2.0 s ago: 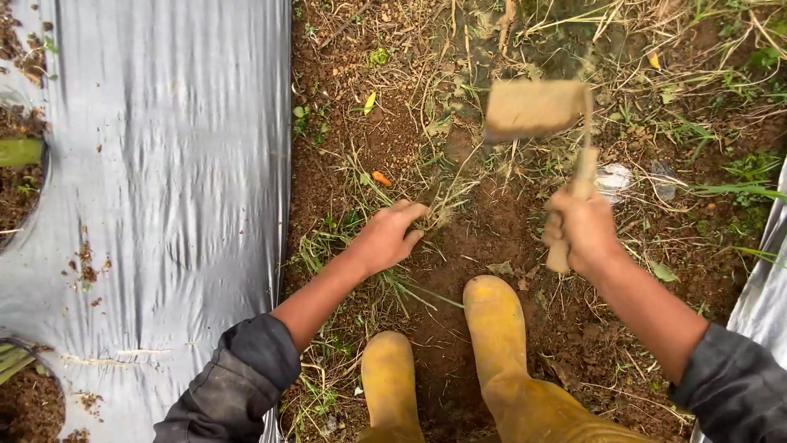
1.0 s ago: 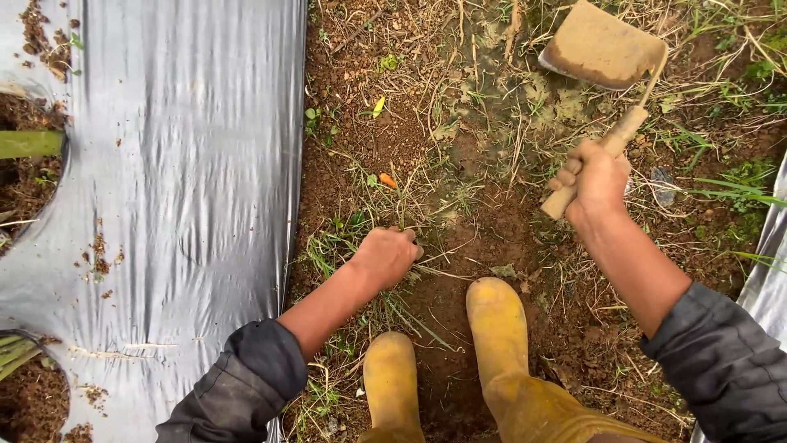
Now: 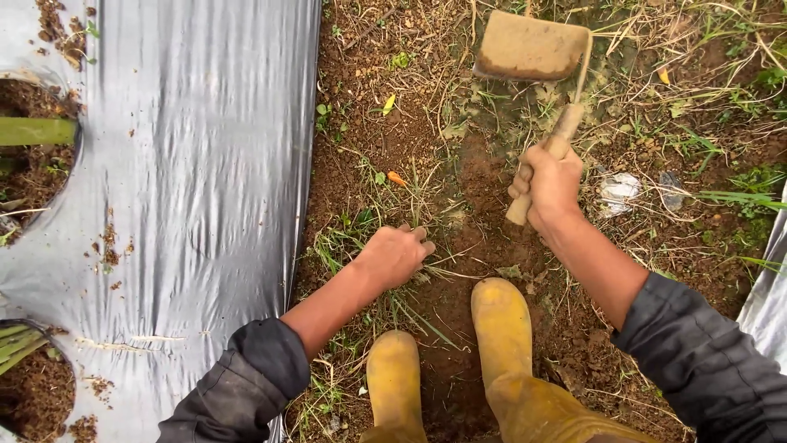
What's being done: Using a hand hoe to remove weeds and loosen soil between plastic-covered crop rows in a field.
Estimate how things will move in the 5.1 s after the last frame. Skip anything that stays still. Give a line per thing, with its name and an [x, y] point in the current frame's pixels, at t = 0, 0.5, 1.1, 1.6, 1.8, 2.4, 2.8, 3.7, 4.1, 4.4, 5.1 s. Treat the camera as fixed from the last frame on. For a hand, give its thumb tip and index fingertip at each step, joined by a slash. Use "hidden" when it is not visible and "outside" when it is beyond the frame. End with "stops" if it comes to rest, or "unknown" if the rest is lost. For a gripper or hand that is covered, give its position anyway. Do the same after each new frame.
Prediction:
hand hoe with wooden handle: [535, 48] [525, 51] [490, 118] [549, 56] [480, 143] [512, 78] [477, 123] [545, 93] [531, 120] [504, 174] [488, 182]
bunch of green grassy weeds: [375, 258] [373, 258] [376, 253] [379, 258] [383, 255] [389, 253] [386, 257] [392, 260] stops
left hand: [416, 262]/[423, 252] [423, 260]/[427, 247] [425, 250]/[430, 239] [432, 242]/[436, 235] [431, 229]/[449, 217] [439, 226]/[466, 197] [432, 227]/[457, 207] [432, 236]/[456, 230] [431, 240]/[454, 235] [433, 242]/[456, 238] [431, 248]/[453, 247]
right hand: [521, 155]/[531, 152] [512, 156]/[518, 149] [500, 208]/[502, 203] [522, 163]/[530, 162] [490, 238]/[496, 235] [507, 177]/[512, 172] [493, 206]/[496, 200] [526, 192]/[531, 188] [526, 208]/[531, 202] [510, 267]/[510, 261] [489, 273]/[491, 270]

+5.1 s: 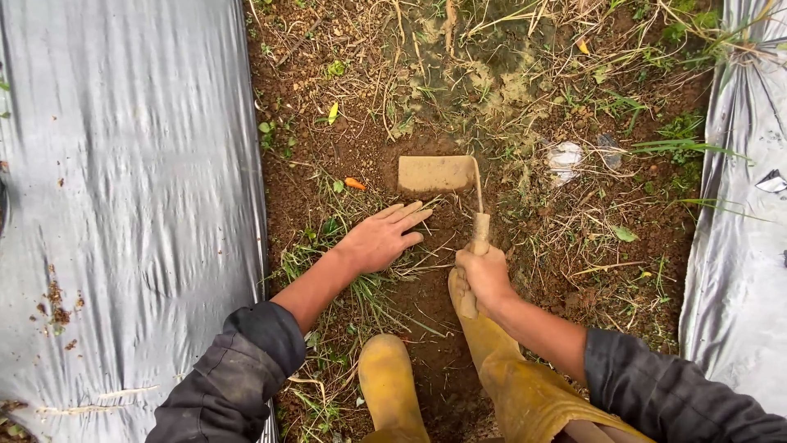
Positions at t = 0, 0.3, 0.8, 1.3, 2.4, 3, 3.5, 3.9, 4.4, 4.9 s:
hand hoe with wooden handle: [439, 174] [462, 117] [421, 194] [430, 212] [440, 211] [434, 221] [419, 189] [439, 128] [425, 142] [397, 234]
bunch of green grassy weeds: [362, 271] [359, 274] [360, 273] [360, 280] [364, 275] [358, 280] [350, 282] [349, 283] [348, 285] [342, 276]
left hand: [397, 247]/[418, 242] [400, 246]/[418, 240] [403, 256]/[419, 253] [400, 268]/[414, 265] [419, 274]/[450, 259] [404, 291]/[422, 285] [402, 295]/[415, 292] [402, 298]/[415, 294] [399, 303]/[409, 300] [390, 294]/[410, 284]
right hand: [456, 260]/[457, 257] [467, 205]/[469, 198] [454, 274]/[455, 273] [460, 297]/[463, 294] [476, 293]/[478, 291] [478, 299]/[481, 295] [460, 269]/[463, 267] [455, 215]/[459, 211] [454, 222]/[460, 219] [456, 300]/[456, 297]

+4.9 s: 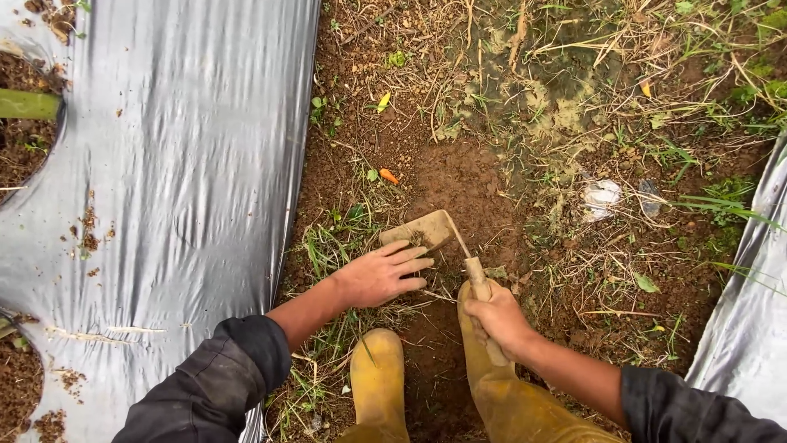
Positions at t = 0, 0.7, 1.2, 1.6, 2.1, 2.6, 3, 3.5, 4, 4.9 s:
hand hoe with wooden handle: [419, 231] [459, 13] [397, 72] [351, 212] [347, 209] [339, 201] [408, 109] [397, 117] [385, 134] [366, 159]
bunch of green grassy weeds: [357, 261] [335, 248] [320, 258] [329, 288] [325, 276] [327, 270] [331, 279] [330, 277] [337, 280] [329, 268]
left hand: [400, 288]/[421, 283] [355, 270]/[369, 245] [341, 303]/[339, 281] [339, 308]/[331, 282] [337, 308]/[302, 287] [340, 306]/[338, 310] [346, 306]/[349, 312] [350, 309]/[349, 318] [367, 329]/[365, 338] [317, 278]/[296, 243]
right hand: [465, 308]/[465, 305] [462, 127]/[475, 123] [427, 166]/[434, 165] [410, 283]/[415, 274] [392, 293]/[395, 287] [386, 285]/[386, 279] [411, 214]/[423, 208] [406, 220]/[419, 213] [401, 239]/[413, 228] [403, 247]/[411, 240]

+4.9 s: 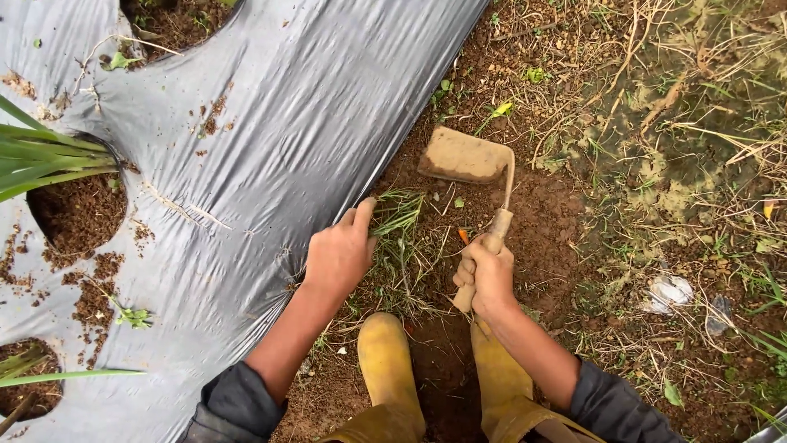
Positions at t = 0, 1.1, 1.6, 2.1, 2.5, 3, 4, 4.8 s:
hand hoe with wooden handle: [467, 158] [460, 167] [438, 178] [417, 199] [448, 184] [473, 158] [456, 164] [504, 127]
bunch of green grassy weeds: [389, 240] [367, 294] [371, 293] [368, 279] [376, 265] [379, 264] [354, 304] [363, 305]
left hand: [373, 243]/[371, 204] [335, 299]/[333, 306] [333, 310]/[330, 310] [347, 261]/[343, 263] [354, 245]/[348, 246] [351, 253]/[350, 263] [315, 324]/[313, 324] [345, 329]/[342, 279]
right hand: [462, 252]/[472, 250] [461, 260]/[469, 253] [452, 271]/[457, 264] [443, 286]/[447, 281] [459, 272]/[468, 269] [474, 249]/[483, 245] [466, 257]/[474, 251] [499, 221]/[516, 220]

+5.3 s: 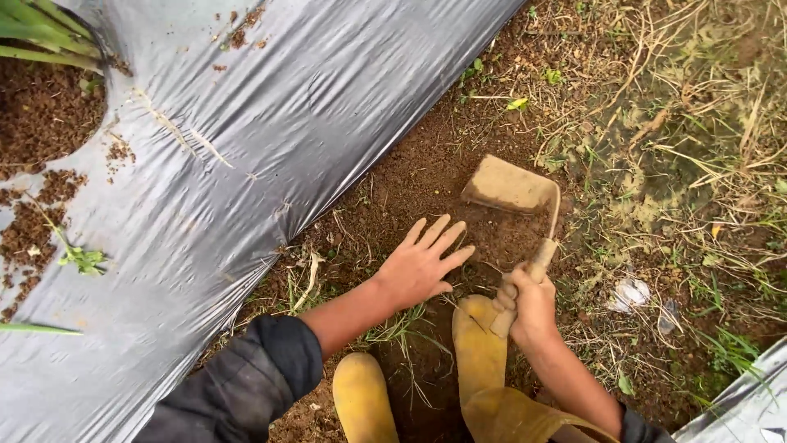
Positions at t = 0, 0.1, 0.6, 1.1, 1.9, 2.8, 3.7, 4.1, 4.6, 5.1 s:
hand hoe with wooden handle: [512, 186] [550, 191] [525, 229] [446, 238] [479, 162] [460, 221] [443, 251] [461, 190] [416, 215] [424, 195]
bunch of green grassy weeds: [396, 322] [397, 325] [376, 334] [335, 367] [270, 416] hidden hidden [266, 428] stops
left hand: [451, 289]/[471, 249] [456, 299]/[481, 254] [401, 299]/[421, 297] [343, 343]/[360, 337] [310, 385]/[308, 377] [414, 324]/[425, 318] [374, 299]/[418, 300] [363, 316]/[379, 318] [344, 324]/[357, 323] [345, 333]/[356, 330]
right hand: [504, 278]/[516, 278] [529, 281]/[543, 281] [514, 313]/[527, 312] [472, 325]/[481, 320] [480, 265]/[489, 264] [488, 310]/[495, 307] [483, 329]/[490, 335] [477, 278]/[482, 276] [433, 305]/[442, 300] [434, 293]/[440, 287]

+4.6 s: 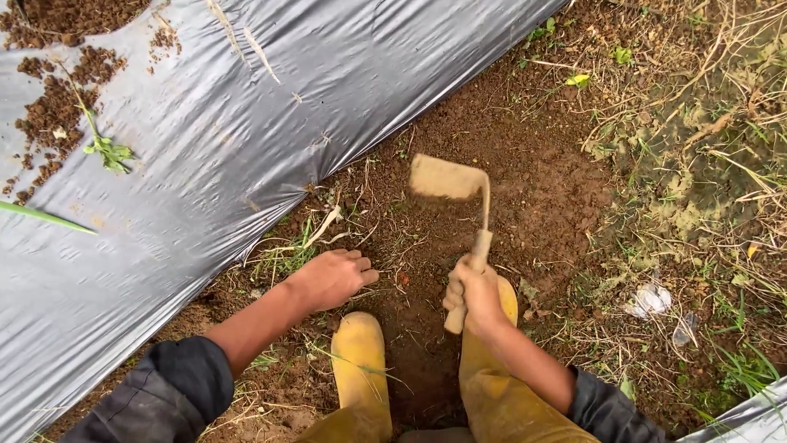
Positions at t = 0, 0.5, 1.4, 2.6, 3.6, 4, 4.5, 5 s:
hand hoe with wooden handle: [449, 178] [460, 160] [455, 164] [403, 231] [419, 210] [411, 234] [392, 263] [406, 261]
left hand: [356, 277]/[368, 279] [356, 285]/[367, 285] [386, 273]/[384, 274] [370, 289]/[387, 294] [330, 289]/[358, 293] [324, 296]/[350, 301] [323, 307]/[358, 299] [322, 305]/[345, 306]
right hand: [449, 274]/[460, 270] [451, 262]/[460, 257] [462, 262]/[472, 257] [443, 315]/[452, 311] [456, 294]/[462, 288] [454, 317]/[455, 314] [456, 330]/[460, 328] [474, 333]/[477, 331]

